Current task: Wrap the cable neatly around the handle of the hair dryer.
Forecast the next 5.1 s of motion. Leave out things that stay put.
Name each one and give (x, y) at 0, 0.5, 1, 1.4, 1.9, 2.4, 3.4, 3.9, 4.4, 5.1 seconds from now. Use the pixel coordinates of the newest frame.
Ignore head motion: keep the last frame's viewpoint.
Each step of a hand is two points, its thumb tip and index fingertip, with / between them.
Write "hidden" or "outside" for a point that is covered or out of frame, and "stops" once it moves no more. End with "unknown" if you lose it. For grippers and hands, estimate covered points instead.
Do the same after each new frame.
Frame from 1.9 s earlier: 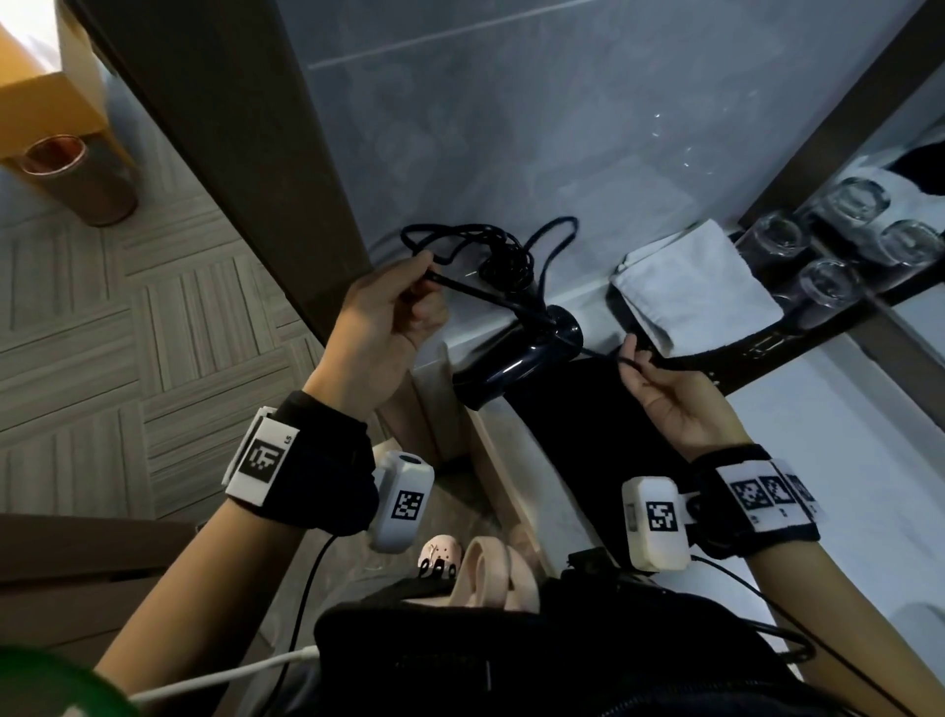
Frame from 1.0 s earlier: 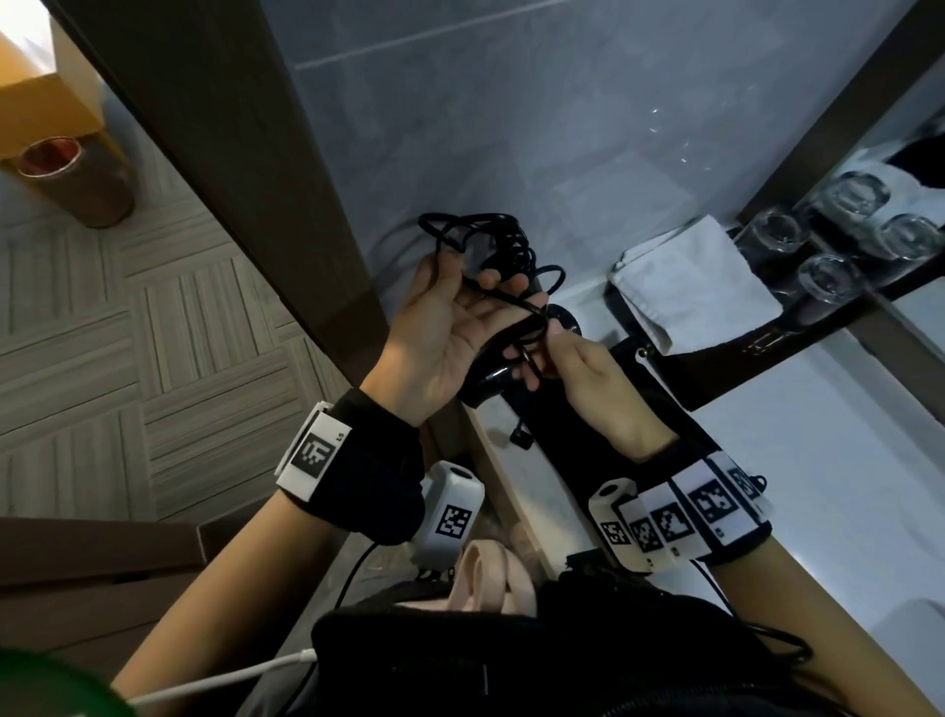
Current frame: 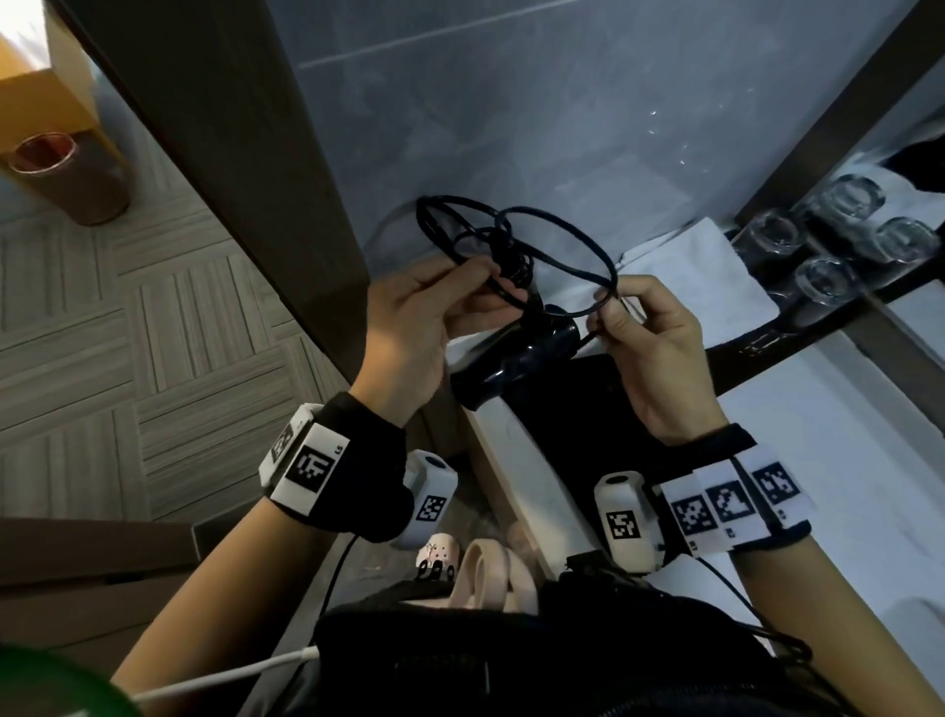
black hair dryer with power cord: (526, 325) (528, 326) (525, 324) (525, 324) (529, 310) (526, 328) (528, 307) (540, 344) (532, 354) (546, 359)
left hand: (479, 268)/(497, 273) (473, 279)/(485, 289) (451, 282)/(466, 295) (448, 280)/(461, 295) (525, 323)/(500, 245) (448, 252)/(452, 223) (499, 284)/(508, 281) (532, 329)/(526, 316) (516, 316)/(523, 322) (527, 308)/(524, 322)
right hand: (598, 302)/(600, 291) (603, 336)/(590, 332) (640, 301)/(648, 297) (685, 308)/(703, 313) (572, 359)/(560, 342) (568, 343)/(538, 375) (483, 355)/(478, 359) (546, 299)/(551, 307) (677, 260)/(657, 265) (595, 277)/(576, 332)

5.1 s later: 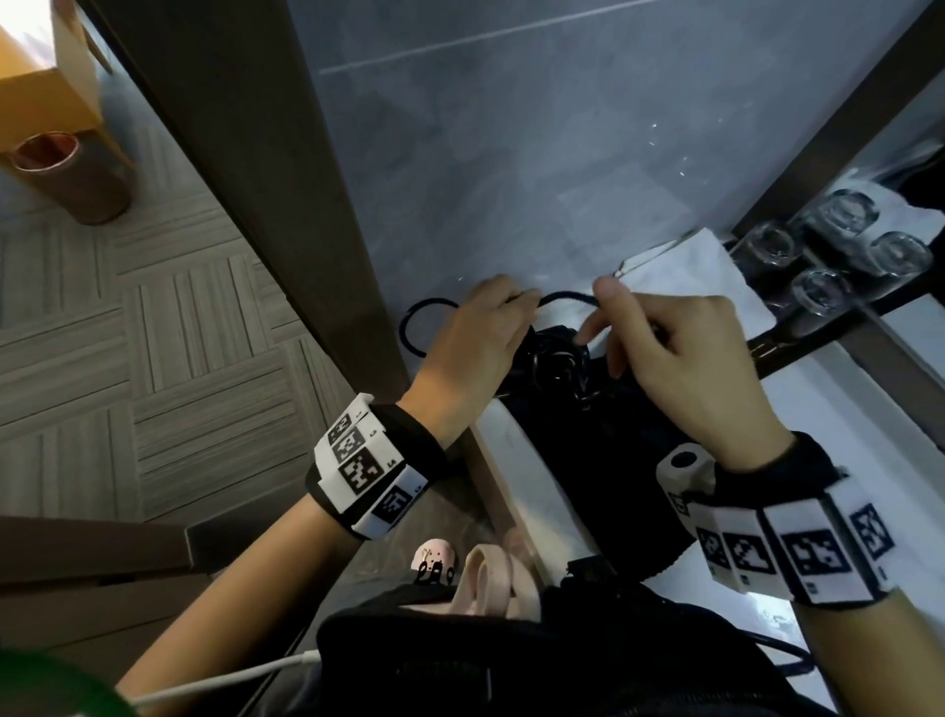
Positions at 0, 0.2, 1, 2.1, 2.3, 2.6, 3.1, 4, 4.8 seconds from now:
left hand: (531, 313)/(528, 326) (525, 317)/(530, 315) (516, 310)/(539, 296) (521, 302)/(542, 277) (507, 303)/(523, 269) (531, 309)/(531, 276) (575, 310)/(570, 279) (506, 263)/(531, 269) (533, 247)/(548, 238)
right hand: (600, 282)/(580, 336) (585, 337)/(549, 333) (676, 284)/(662, 262) (704, 230)/(700, 242) (813, 225)/(807, 239) (803, 257)/(789, 276) (602, 289)/(584, 283) (563, 385)/(591, 372) (574, 363)/(604, 351)

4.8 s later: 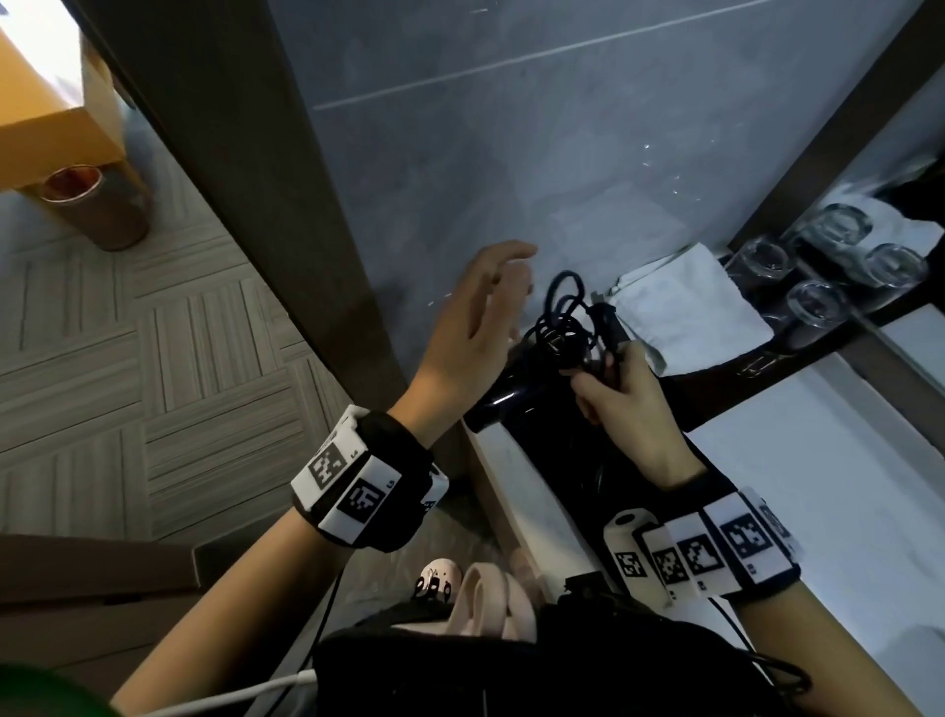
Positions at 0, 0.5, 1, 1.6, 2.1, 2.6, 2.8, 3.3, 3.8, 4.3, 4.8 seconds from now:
black hair dryer with power cord: (540, 370) (551, 320) (532, 364) (537, 372) (530, 370) (526, 368) (530, 371) (533, 366) (527, 377) stops
left hand: (518, 263)/(535, 255) (552, 352)/(545, 328) (523, 308)/(521, 307) (522, 308)/(508, 264) (510, 304)/(515, 296) (486, 319)/(467, 282) (482, 373)/(467, 352) (515, 368)/(527, 374) (468, 357)/(480, 361) (469, 360)/(485, 359) (490, 379)/(504, 381)
right hand: (567, 375)/(596, 363) (544, 339)/(558, 321) (544, 286)/(567, 293) (604, 307)/(592, 310) (589, 333)/(588, 329) (606, 423)/(584, 399) (613, 423)/(592, 408) (628, 411)/(617, 369) (726, 416)/(661, 447) (630, 418)/(607, 435) (638, 455)/(618, 426)

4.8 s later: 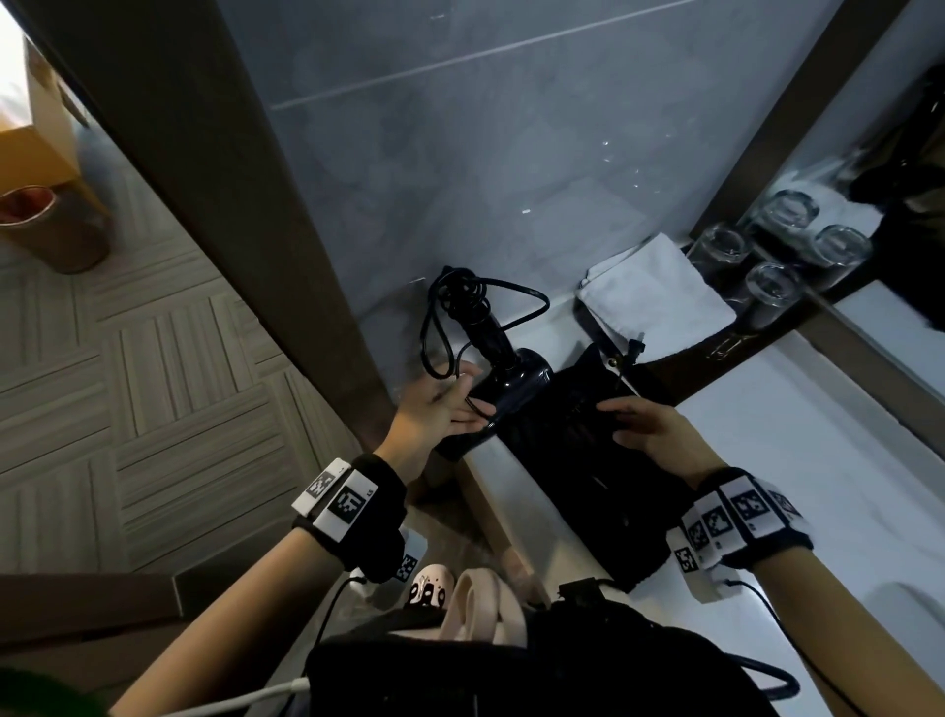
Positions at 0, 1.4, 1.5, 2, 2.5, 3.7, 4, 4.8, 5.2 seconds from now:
black hair dryer with power cord: (505, 367) (489, 394) (489, 394) (490, 406) (494, 395) (499, 388) (508, 385) (506, 389) (504, 392)
left hand: (467, 373)/(481, 375) (481, 357)/(486, 322) (482, 358)/(486, 320) (509, 381)/(496, 334) (498, 350)/(495, 324) (455, 335)/(481, 337) (461, 423)/(475, 432) (471, 416)/(478, 427) (456, 427)/(492, 374)
right hand: (616, 439)/(595, 413) (524, 353)/(501, 348) (524, 355)/(501, 350) (521, 350)/(511, 377) (540, 373)/(532, 403) (524, 335)/(532, 361) (534, 323)/(537, 338) (548, 322)/(535, 358) (533, 334)/(526, 383)

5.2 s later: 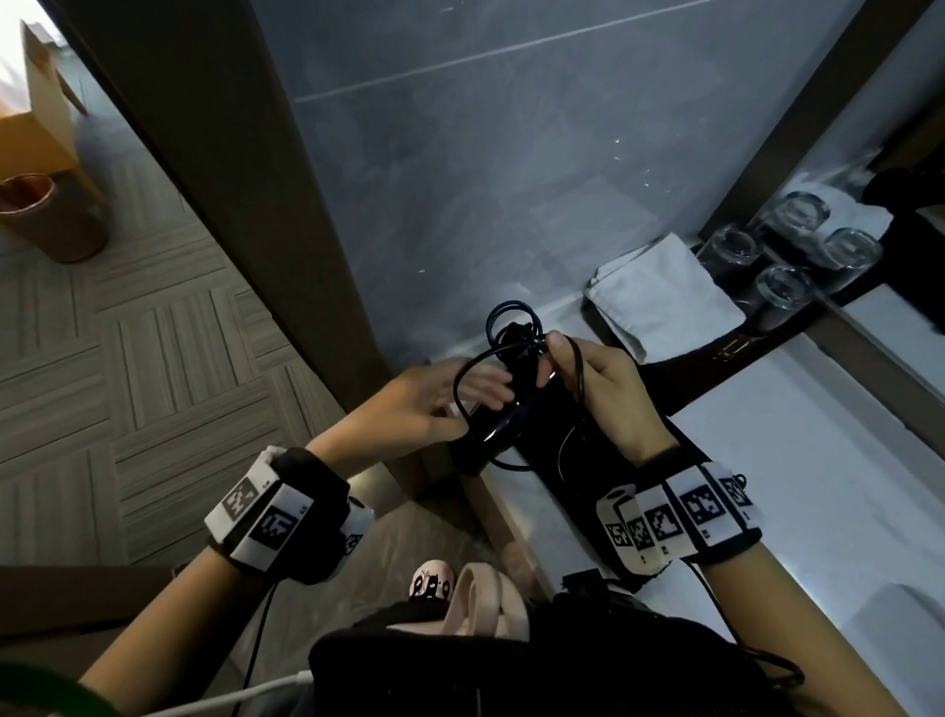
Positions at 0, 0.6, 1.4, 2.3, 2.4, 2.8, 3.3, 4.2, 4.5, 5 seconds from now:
left hand: (469, 426)/(507, 374) (524, 334)/(520, 360) (513, 373)/(519, 360) (477, 351)/(493, 365) (480, 356)/(501, 358) (478, 347)/(490, 352) (468, 353)/(482, 352) (473, 350)/(495, 385) (482, 359)/(492, 395) (492, 382)/(502, 372)
right hand: (549, 335)/(540, 383) (591, 375)/(569, 377) (598, 412)/(607, 384) (565, 349)/(556, 339) (577, 333)/(566, 332) (524, 430)/(554, 393) (547, 375)/(530, 430) (548, 367)/(545, 367) (547, 370)/(551, 365) (546, 380)/(550, 374)

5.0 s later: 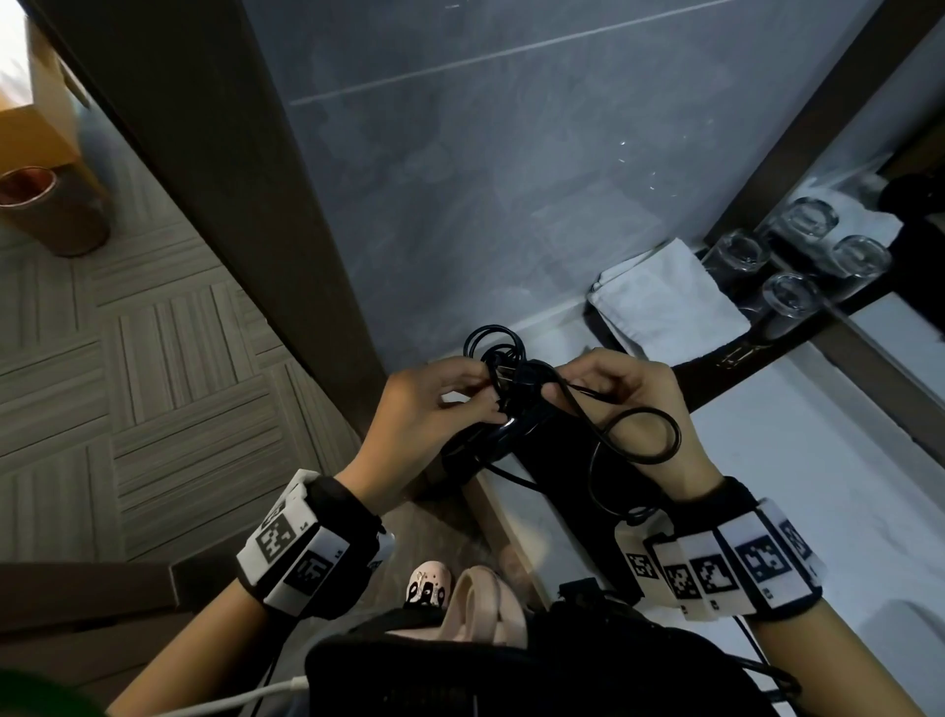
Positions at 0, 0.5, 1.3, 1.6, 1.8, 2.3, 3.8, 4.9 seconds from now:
black hair dryer with power cord: (515, 411) (526, 412) (529, 392) (527, 385) (523, 388) (534, 393) (538, 397) (530, 397)
left hand: (491, 392)/(501, 383) (505, 412)/(504, 394) (518, 414)/(487, 421) (517, 409)/(509, 407) (515, 412)/(514, 402) (525, 417)/(526, 405) (520, 417)/(510, 415) (522, 408)/(509, 383)
right hand: (546, 391)/(550, 385) (555, 400)/(553, 392) (550, 378)/(566, 400) (548, 379)/(563, 413) (545, 376)/(563, 418) (547, 383)/(586, 429) (543, 387)/(567, 433) (593, 398)/(554, 405)

